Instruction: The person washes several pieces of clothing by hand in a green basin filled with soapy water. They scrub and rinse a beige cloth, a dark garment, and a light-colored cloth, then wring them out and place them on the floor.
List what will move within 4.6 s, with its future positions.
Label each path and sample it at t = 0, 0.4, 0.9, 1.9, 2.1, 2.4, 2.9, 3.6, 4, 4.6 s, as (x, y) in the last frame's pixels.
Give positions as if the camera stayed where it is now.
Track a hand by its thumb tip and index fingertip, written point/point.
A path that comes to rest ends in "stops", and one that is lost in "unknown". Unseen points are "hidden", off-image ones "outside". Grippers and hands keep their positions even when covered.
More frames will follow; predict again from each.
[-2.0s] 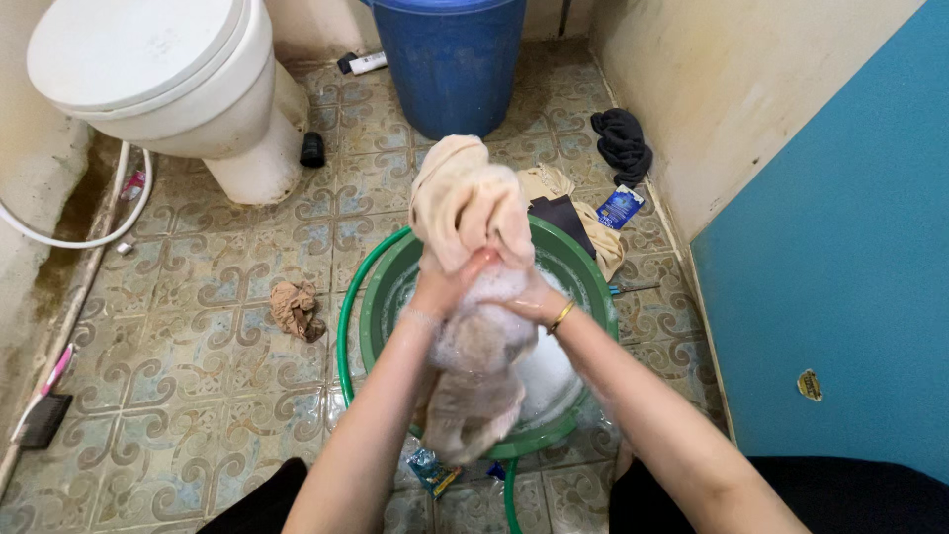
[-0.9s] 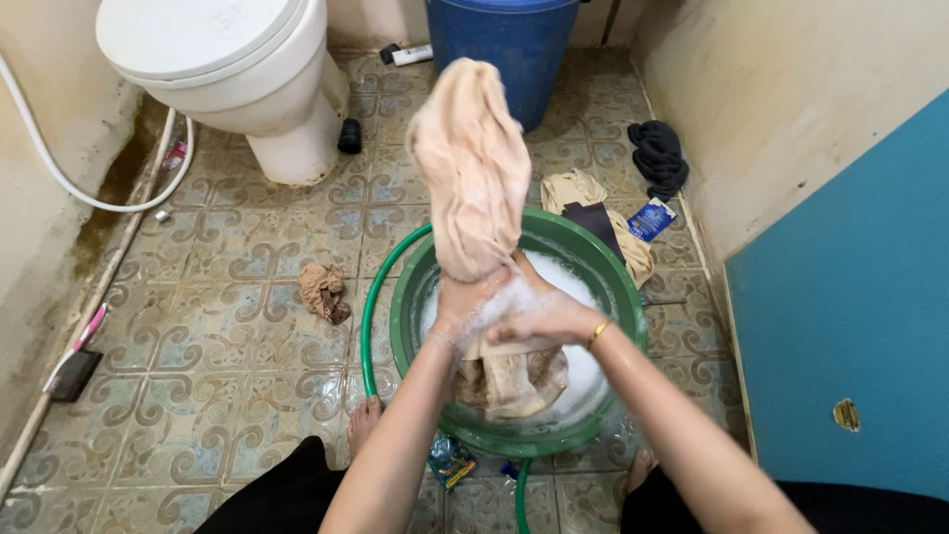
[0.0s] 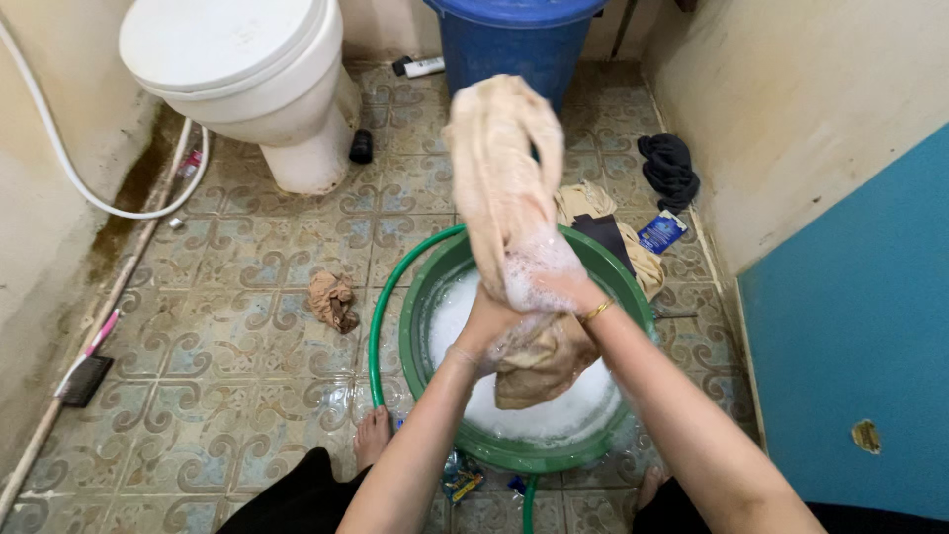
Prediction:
large beige cloth: (513, 223) (487, 245) (486, 229) (523, 191) stops
small tan cloth: (332, 300) (332, 300) (332, 300) (324, 280) (324, 282) (342, 249) (510, 306) (498, 303) (492, 302) (510, 319)
left hand: (546, 309)/(521, 261) (527, 270)/(497, 246) (548, 284)/(533, 257) (342, 302)/(315, 296) (332, 296)/(324, 299) (341, 240)/(342, 249) (486, 280)/(478, 271) (483, 378)/(482, 373) (497, 311)/(512, 304) (500, 343)/(496, 316)
right hand: (521, 277)/(509, 249) (582, 279)/(516, 283) (534, 258)/(511, 244) (484, 291)/(482, 292) (477, 303)/(473, 303) (469, 295)/(461, 295) (550, 313)/(549, 307) (537, 398)/(540, 393) (475, 319)/(481, 319) (534, 337)/(538, 311)

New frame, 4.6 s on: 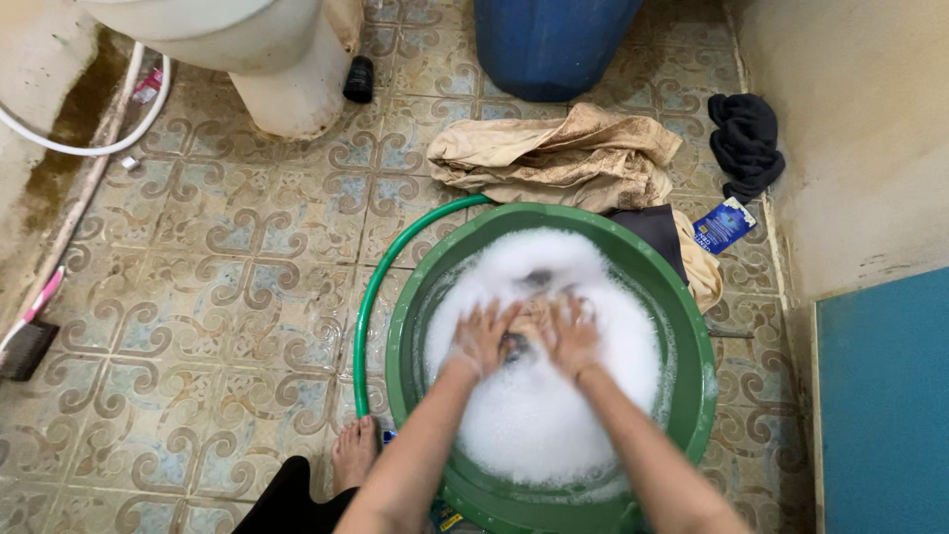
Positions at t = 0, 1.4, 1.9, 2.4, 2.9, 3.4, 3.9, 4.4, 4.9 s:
small tan cloth: (523, 323) hidden (498, 364) (509, 353) (520, 343) (532, 332) (545, 283) (537, 337) (528, 396)
left hand: (507, 345)/(506, 311) (509, 341)/(516, 319) (499, 323)/(518, 346) (513, 291)/(539, 294) (511, 374)/(515, 328) (506, 316)/(528, 334) (549, 281)/(548, 275) (500, 388)/(484, 394) (538, 374)/(539, 367)
right hand: (547, 336)/(555, 305) (552, 364)/(554, 343) (501, 343)/(512, 357) (508, 284)/(525, 307) (536, 370)/(553, 354) (513, 347)/(536, 327) (558, 260)/(553, 272) (546, 403)/(548, 381) (528, 390)/(523, 361)

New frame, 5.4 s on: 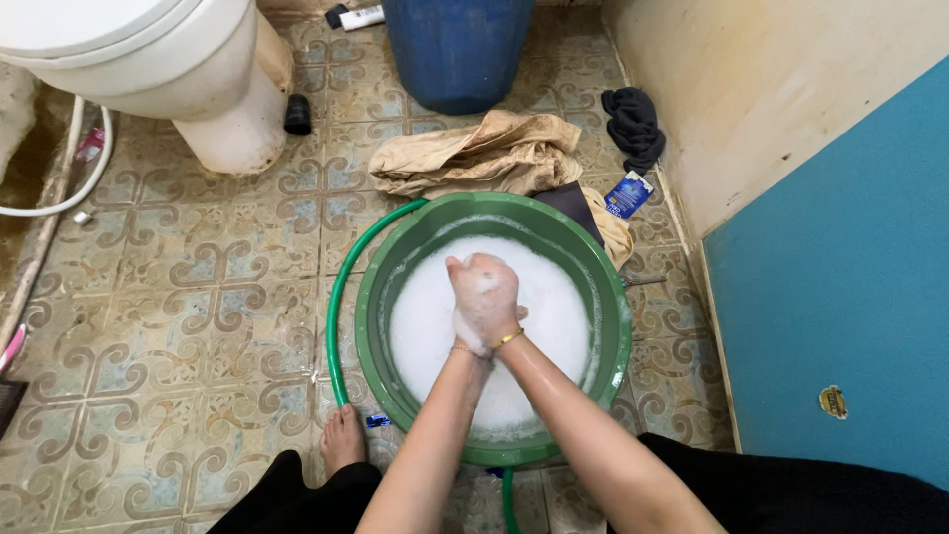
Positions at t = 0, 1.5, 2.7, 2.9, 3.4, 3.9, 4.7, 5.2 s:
small tan cloth: hidden (485, 345) (476, 340) (480, 344) (482, 268) (477, 335) stops
left hand: (473, 273)/(501, 271) (478, 297)/(479, 310) (478, 316)/(474, 340) (499, 323)/(483, 309) (453, 263)/(491, 266) (478, 301)/(487, 308) (462, 296)/(483, 300) (474, 285)/(475, 311)
right hand: (452, 269)/(469, 284) (481, 290)/(488, 308) (468, 308)/(478, 319) (476, 320)/(495, 330) (461, 259)/(472, 270) (484, 284)/(484, 283) (448, 306)/(451, 311) (489, 295)/(479, 294)

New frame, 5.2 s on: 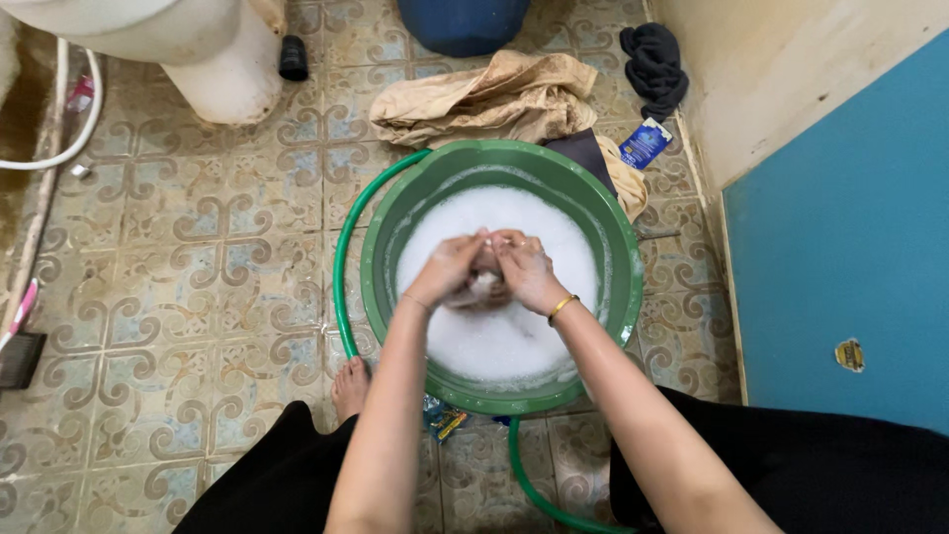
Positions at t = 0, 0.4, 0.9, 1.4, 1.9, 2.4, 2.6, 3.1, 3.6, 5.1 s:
small tan cloth: (482, 282) (504, 248) (507, 304) (498, 279) (492, 287) (487, 294) (484, 265) (507, 341) (481, 309) (505, 257)
left hand: (482, 234)/(483, 263) (438, 220)/(466, 241) (502, 249)/(512, 260) (481, 223)/(487, 258) (466, 248)/(488, 257) (467, 227)/(489, 277) (469, 236)/(493, 266) (459, 252)/(498, 258) (489, 243)/(498, 280) (480, 220)/(521, 227)
right hand: (498, 245)/(488, 244) (535, 178)/(535, 196) (485, 238)/(497, 247) (513, 213)/(507, 215) (454, 258)/(452, 260) (486, 259)/(484, 252) (537, 196)/(521, 204) (460, 250)/(471, 260) (487, 283)/(489, 290) (524, 183)/(521, 198)

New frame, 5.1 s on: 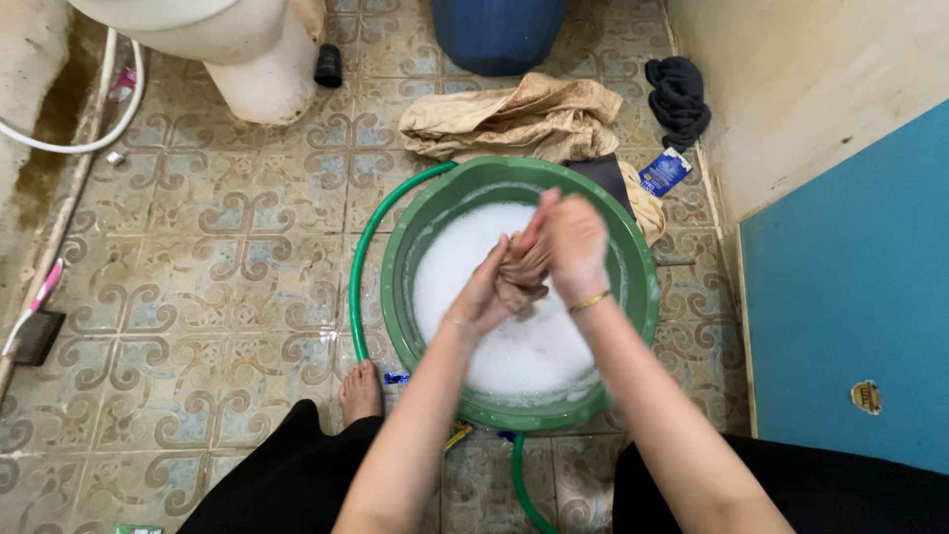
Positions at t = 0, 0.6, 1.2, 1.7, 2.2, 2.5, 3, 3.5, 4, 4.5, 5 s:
small tan cloth: (522, 273) (518, 306) (527, 274) (529, 305) (504, 281) (513, 219) (508, 284) (503, 296) (498, 307) (501, 247) (414, 247)
left hand: (500, 236)/(538, 245) (526, 261)/(532, 277) (484, 245)/(512, 272) (534, 299)/(519, 299) (495, 260)/(497, 261) (495, 238)/(517, 236) (508, 287)/(501, 284) (482, 372)/(487, 336) (472, 275)/(500, 282) (508, 219)/(529, 234) (396, 216)/(403, 231)
right hand: (548, 203)/(543, 217) (520, 245)/(520, 251) (451, 288)/(462, 281) (526, 258)/(526, 238) (514, 239)/(501, 237) (484, 217)/(493, 226) (508, 243)/(518, 254) (519, 366)/(518, 342) (495, 279)/(491, 277) (473, 247)/(489, 232) (437, 165)/(424, 205)

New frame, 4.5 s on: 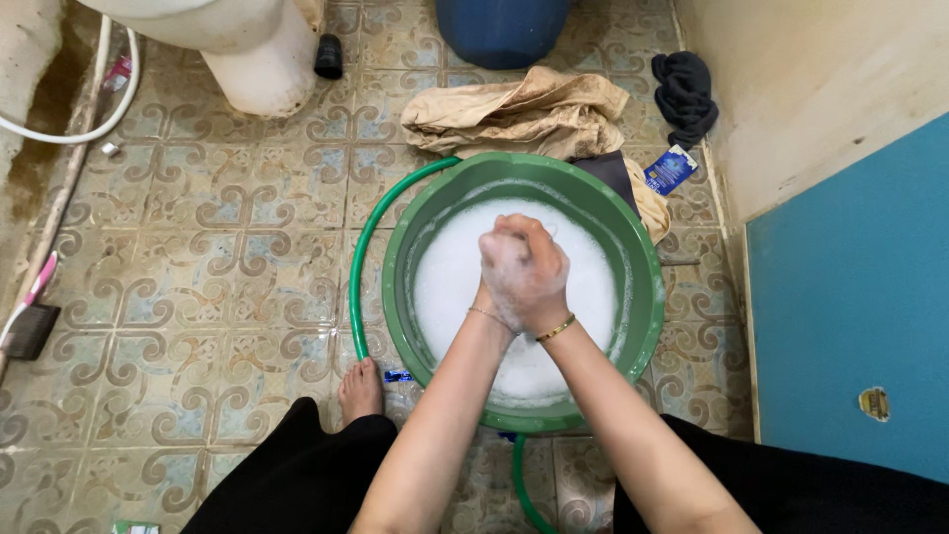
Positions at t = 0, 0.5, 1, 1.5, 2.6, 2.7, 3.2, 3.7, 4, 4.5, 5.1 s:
small tan cloth: (512, 245) (425, 244) (294, 231) (305, 240) stops
dark bra: (607, 172) (607, 172) (607, 172) (594, 163) (505, 263) (508, 264) (497, 304) (513, 290) (518, 260) (495, 223) (546, 296)
left hand: (518, 217)/(539, 232) (403, 212)/(409, 226) (287, 223)/(318, 216) (436, 217)/(417, 206) (463, 266)/(441, 238) (475, 287)/(468, 241) (489, 289)/(474, 277) (479, 277)/(485, 287) (477, 247)/(461, 232) (486, 196)/(463, 165) (491, 264)/(479, 262)
right hand: (483, 245)/(500, 230) (445, 159)/(432, 200) (482, 119)/(480, 114) (591, 183)/(611, 183) (575, 232)/(595, 223) (538, 252)/(575, 224) (521, 279)/(528, 281) (528, 266)/(514, 278) (575, 230)/(578, 224) (478, 344)/(487, 327) (485, 236)/(493, 248)

